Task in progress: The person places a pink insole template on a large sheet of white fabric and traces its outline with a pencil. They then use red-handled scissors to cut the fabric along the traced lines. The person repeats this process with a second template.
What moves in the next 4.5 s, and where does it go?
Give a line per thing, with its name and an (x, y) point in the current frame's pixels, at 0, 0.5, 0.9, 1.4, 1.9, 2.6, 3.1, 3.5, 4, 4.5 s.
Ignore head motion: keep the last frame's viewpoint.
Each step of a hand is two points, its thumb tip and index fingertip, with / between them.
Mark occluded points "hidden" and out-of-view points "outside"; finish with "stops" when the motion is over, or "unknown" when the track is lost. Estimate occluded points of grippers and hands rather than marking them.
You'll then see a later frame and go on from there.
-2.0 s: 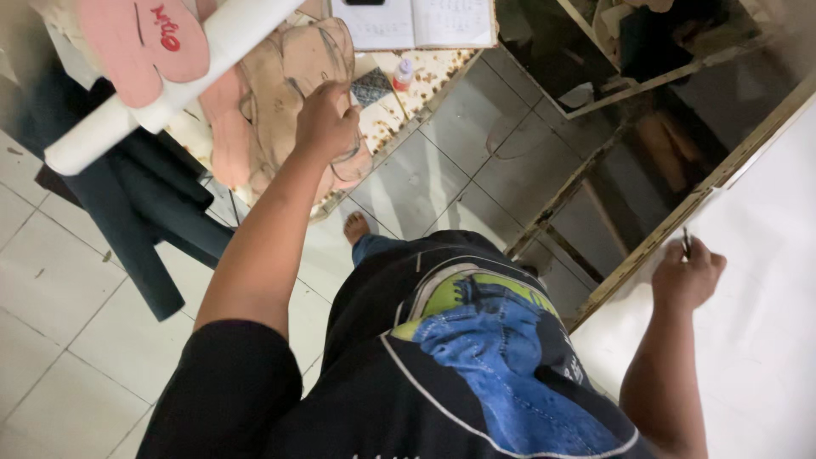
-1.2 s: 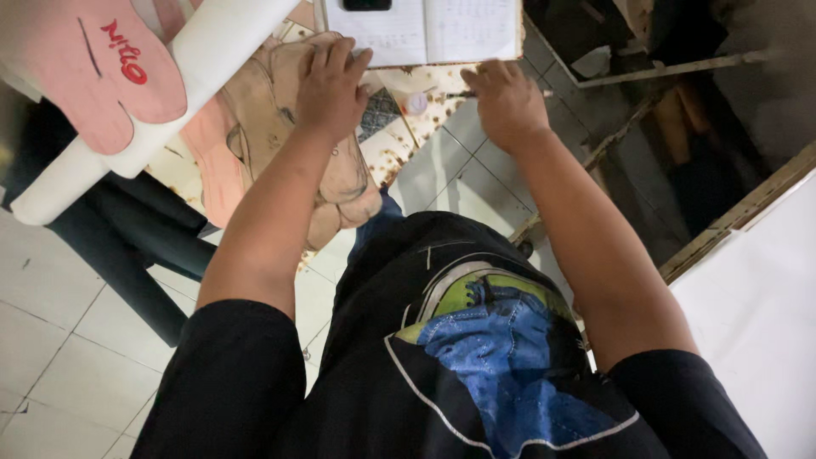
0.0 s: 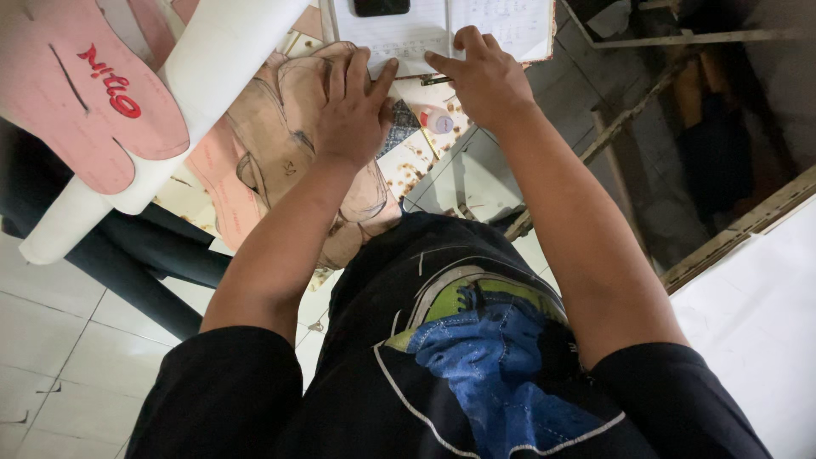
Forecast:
black pencil: (436, 80) (433, 78) (435, 79) (484, 76) (677, 316) (634, 330) (615, 343) (640, 355) (739, 430) outside
left hand: (393, 101)/(397, 55) (392, 102)/(401, 57) (394, 109)/(406, 57) (388, 102)/(401, 55) (394, 48)/(386, 24) (627, 334)/(651, 324) (593, 309)/(624, 289) (640, 321)/(671, 304) (681, 378)/(708, 359) (663, 380)/(675, 359)
right hand: (448, 80)/(421, 50) (444, 83)/(418, 51) (447, 81)/(418, 49) (487, 85)/(484, 59) (670, 306)/(687, 310) (627, 333)/(644, 328) (608, 351)/(627, 338) (636, 364)/(647, 349) (739, 431)/(745, 426) outside

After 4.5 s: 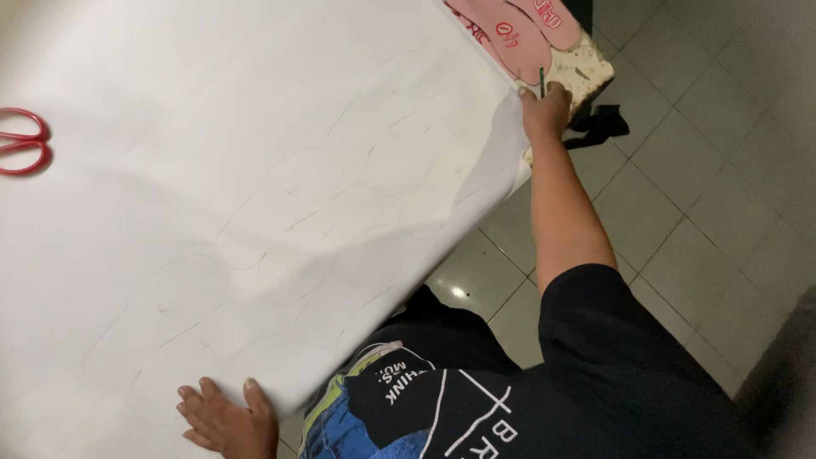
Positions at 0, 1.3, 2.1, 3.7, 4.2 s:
black pencil: (542, 84) (586, 57) hidden outside (198, 396)
pink insole template marked 38/39: (469, 22) (469, 22) (470, 2) outside outside
pink insole template marked 40: (527, 28) (547, 5) (448, 83) stops
left hand: (247, 386)/(198, 382) (249, 402)/(191, 408) (252, 389)/(195, 392) (265, 373)/(209, 363) outside/(134, 449)
right hand: (512, 73)/(549, 68) (553, 38)/(557, 46) (514, 49)/(529, 20) outside (180, 417)/(192, 408)

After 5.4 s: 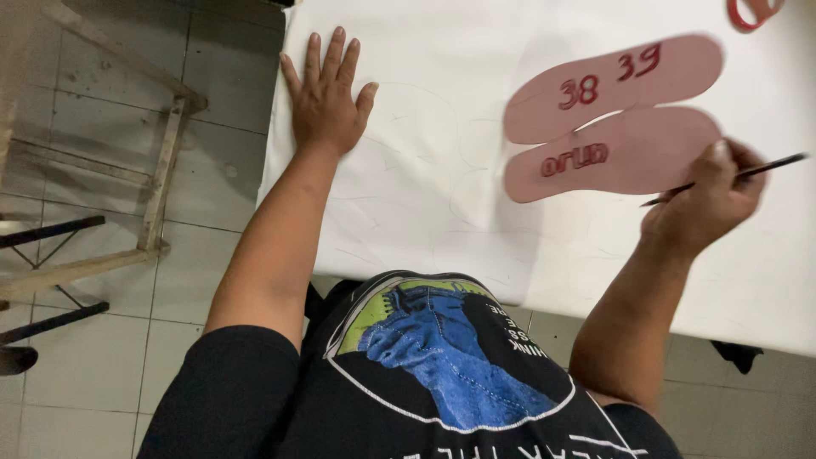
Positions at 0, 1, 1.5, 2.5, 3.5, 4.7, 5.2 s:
black pencil: (727, 179) (539, 94) (507, 37) (498, 47) (466, 14) hidden hidden
pink insole template marked 38/39: (612, 117) (468, 53) (410, 34) (402, 40) (400, 36) (406, 6) (402, 6)
left hand: (373, 86)/(353, 42) (355, 71)/(339, 32) (331, 58)/(316, 21) (323, 56)/(315, 26) (415, 86)/(404, 68) (427, 73)/(420, 47) (417, 71)/(406, 44)
right hand: (712, 147)/(715, 145) (507, 113)/(533, 107) (489, 54)/(485, 45) (482, 59)/(485, 56) (460, 27)/(467, 28) unknown

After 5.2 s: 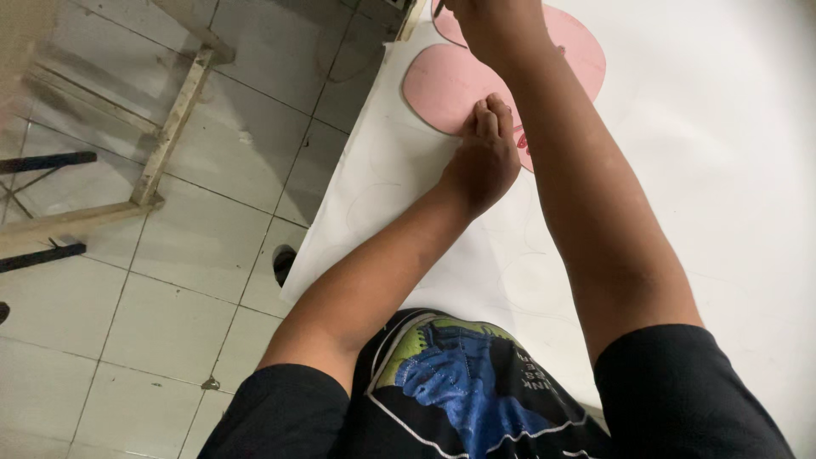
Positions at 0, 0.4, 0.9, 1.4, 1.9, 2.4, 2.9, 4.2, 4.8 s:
black pencil: hidden hidden (619, 113) (607, 168) (508, 150) (556, 91) (560, 91) (540, 139) (546, 132)
pink insole template marked 38/39: (497, 70) (498, 75) (503, 82) (502, 83) (504, 91) (503, 80) (503, 77) (497, 82) (505, 83)
left hand: (494, 138)/(490, 109) (492, 140)/(491, 114) (504, 150)/(511, 117) (499, 141)/(502, 126) (502, 79)/(491, 106) (499, 126)/(494, 120) (488, 121)/(494, 115) (474, 73)/(451, 12) (476, 64)/(447, 22)

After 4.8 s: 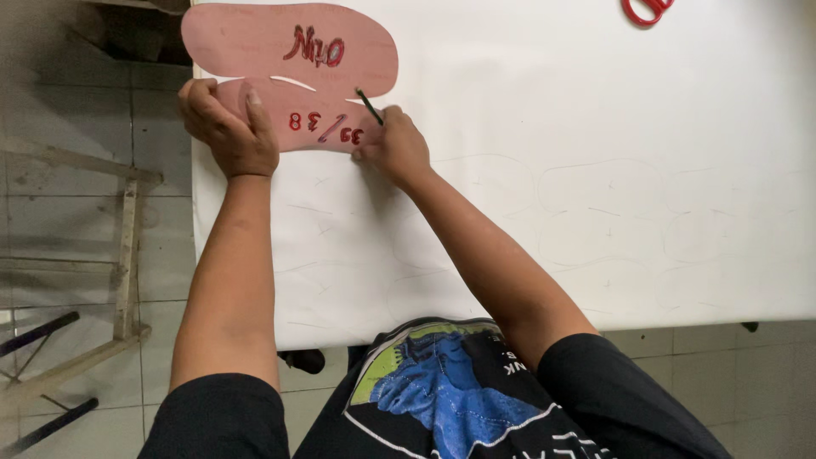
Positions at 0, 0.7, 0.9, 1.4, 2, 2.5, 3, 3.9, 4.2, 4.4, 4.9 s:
black pencil: (370, 107) (577, 122) (567, 112) (553, 118) (552, 118) (548, 120) (548, 119) (540, 122) stops
pink insole template marked 38/39: (296, 82) (478, 95) (469, 90) (461, 99) stops
left hand: (254, 76)/(203, 55) (327, 143)/(291, 115) (340, 155)/(302, 129) (377, 155)/(371, 135) (398, 150)/(390, 130) (399, 151)/(387, 132) (400, 147)/(391, 134) (395, 149)/(389, 135) (428, 147)/(436, 140) (440, 151)/(406, 122) (440, 157)/(396, 118)
right hand: (353, 156)/(378, 124) (543, 141)/(554, 130) (535, 132)/(545, 121) (524, 141)/(536, 129) (524, 143)/(539, 134) stops

